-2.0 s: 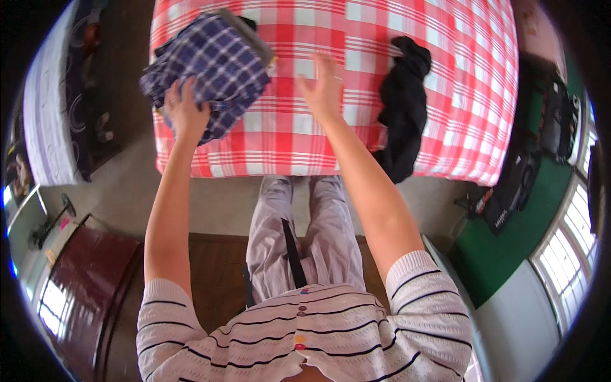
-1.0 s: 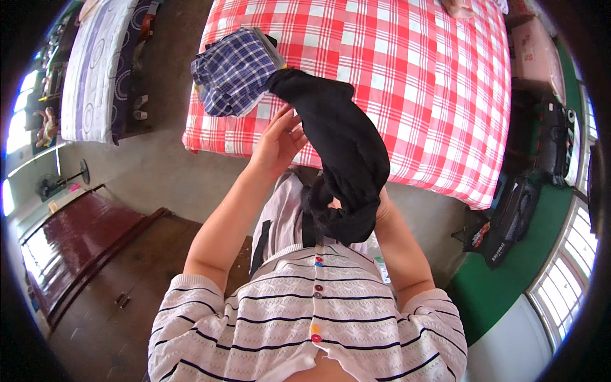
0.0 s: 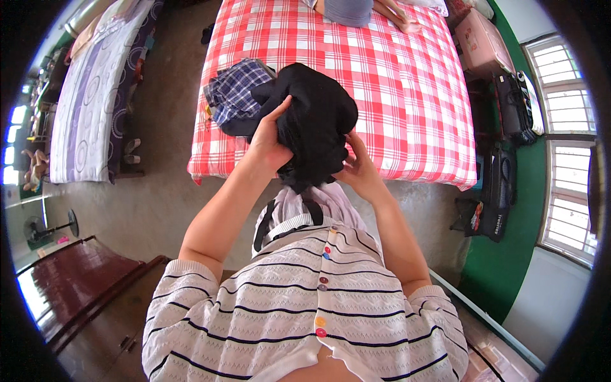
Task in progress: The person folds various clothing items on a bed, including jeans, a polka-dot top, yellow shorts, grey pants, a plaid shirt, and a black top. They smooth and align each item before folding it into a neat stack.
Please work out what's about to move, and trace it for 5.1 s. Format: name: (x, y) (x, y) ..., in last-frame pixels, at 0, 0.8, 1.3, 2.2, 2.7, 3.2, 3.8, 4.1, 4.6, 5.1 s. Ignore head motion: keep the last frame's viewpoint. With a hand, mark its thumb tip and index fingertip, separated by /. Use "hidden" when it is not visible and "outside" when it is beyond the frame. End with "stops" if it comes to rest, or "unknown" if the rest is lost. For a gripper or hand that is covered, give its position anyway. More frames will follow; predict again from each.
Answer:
black pants: (307, 122) (320, 146) (324, 144) (354, 144) (338, 159) (317, 146) (315, 115) (316, 104) (351, 130) (349, 120)
left hand: (287, 97)/(309, 100) (292, 153)/(302, 135) (280, 120)/(304, 114) (327, 137)/(338, 109) (315, 132)/(330, 132) (288, 93)/(304, 101) (224, 147)/(225, 143) (233, 167)/(225, 151) (338, 143)/(333, 96) (316, 133)/(327, 138)
right hand: (339, 164)/(342, 135) (355, 133)/(350, 131) (371, 140)/(356, 136) (354, 131)/(330, 129) (359, 131)/(335, 127) (360, 113)/(334, 107) (405, 96)/(391, 98) (400, 99)/(389, 97) (352, 112)/(340, 101) (369, 114)/(358, 115)

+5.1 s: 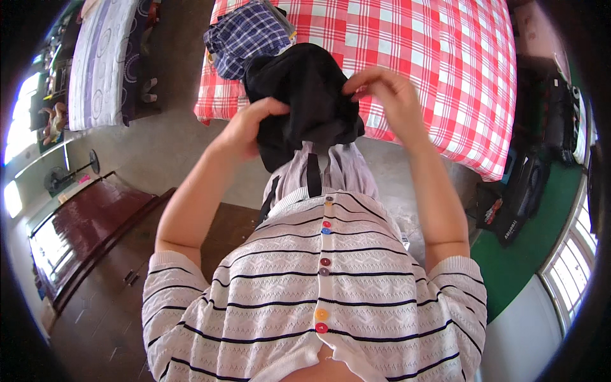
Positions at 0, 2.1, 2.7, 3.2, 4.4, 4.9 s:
black pants: (304, 103) (229, 124) (199, 112) (197, 155) (289, 274) (286, 286)
left hand: (284, 106)/(303, 109) (187, 168)/(179, 133) (92, 193)/(93, 175) (192, 192)/(181, 174) (305, 279)/(293, 276) (287, 311)/(284, 299)
right hand: (362, 85)/(346, 85) (292, 96)/(286, 87) (430, 23)/(430, 19) (223, 87)/(229, 85) (284, 260)/(286, 260) (263, 248)/(271, 248)

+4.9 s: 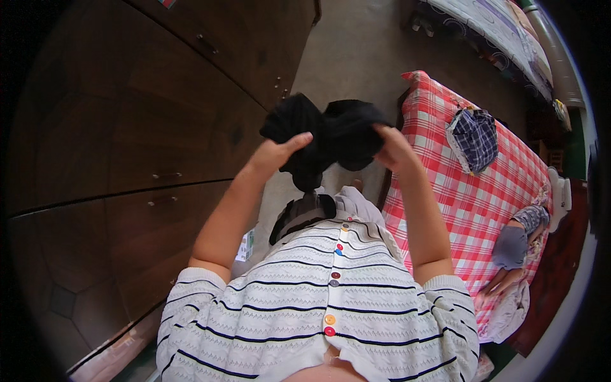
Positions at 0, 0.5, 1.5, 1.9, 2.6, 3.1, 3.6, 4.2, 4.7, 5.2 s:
black pants: (323, 136) (335, 125) (350, 121) (320, 113) (217, 141) (292, 151) (277, 149) (329, 164) (325, 116) (320, 110)
left hand: (310, 135)/(307, 129) (279, 85)/(287, 96) (291, 134)/(288, 141) (248, 89)/(261, 81) (57, 145)/(76, 118) (245, 147)/(243, 141) (202, 162)/(200, 161) (209, 132)/(203, 124) (205, 107)/(189, 110) (258, 87)/(252, 84)
right hand: (374, 119)/(366, 126) (481, 107)/(478, 103) (397, 46)/(394, 66) (393, 76)/(388, 78) (364, 123)/(358, 114) (344, 130)/(335, 123) (333, 149)/(339, 131) (418, 232)/(437, 209) (423, 73)/(427, 62) (381, 64)/(388, 61)

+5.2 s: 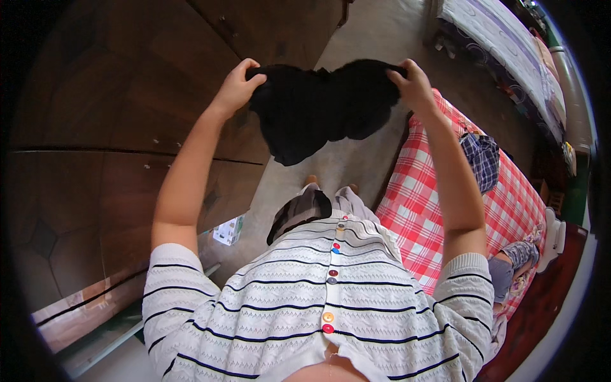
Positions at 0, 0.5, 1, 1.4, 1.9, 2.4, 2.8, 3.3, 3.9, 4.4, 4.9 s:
black pants: (320, 105) (338, 101) (365, 119) (378, 144) (357, 197) (407, 258) (421, 244) (428, 248) (410, 253) stops
left hand: (265, 74)/(260, 71) (324, 70)/(334, 67) (361, 143)/(395, 78) (397, 142)/(423, 109) (473, 226)/(439, 185) unknown
right hand: (387, 71)/(395, 69) (341, 89)/(349, 60) (367, 125)/(372, 84) (369, 181)/(405, 172) (361, 206)/(375, 195) (383, 225)/(388, 218) (381, 241)/(389, 234) (383, 309)/(386, 306) (361, 304)/(356, 307) (368, 311)/(360, 314) (375, 312)/(370, 307)

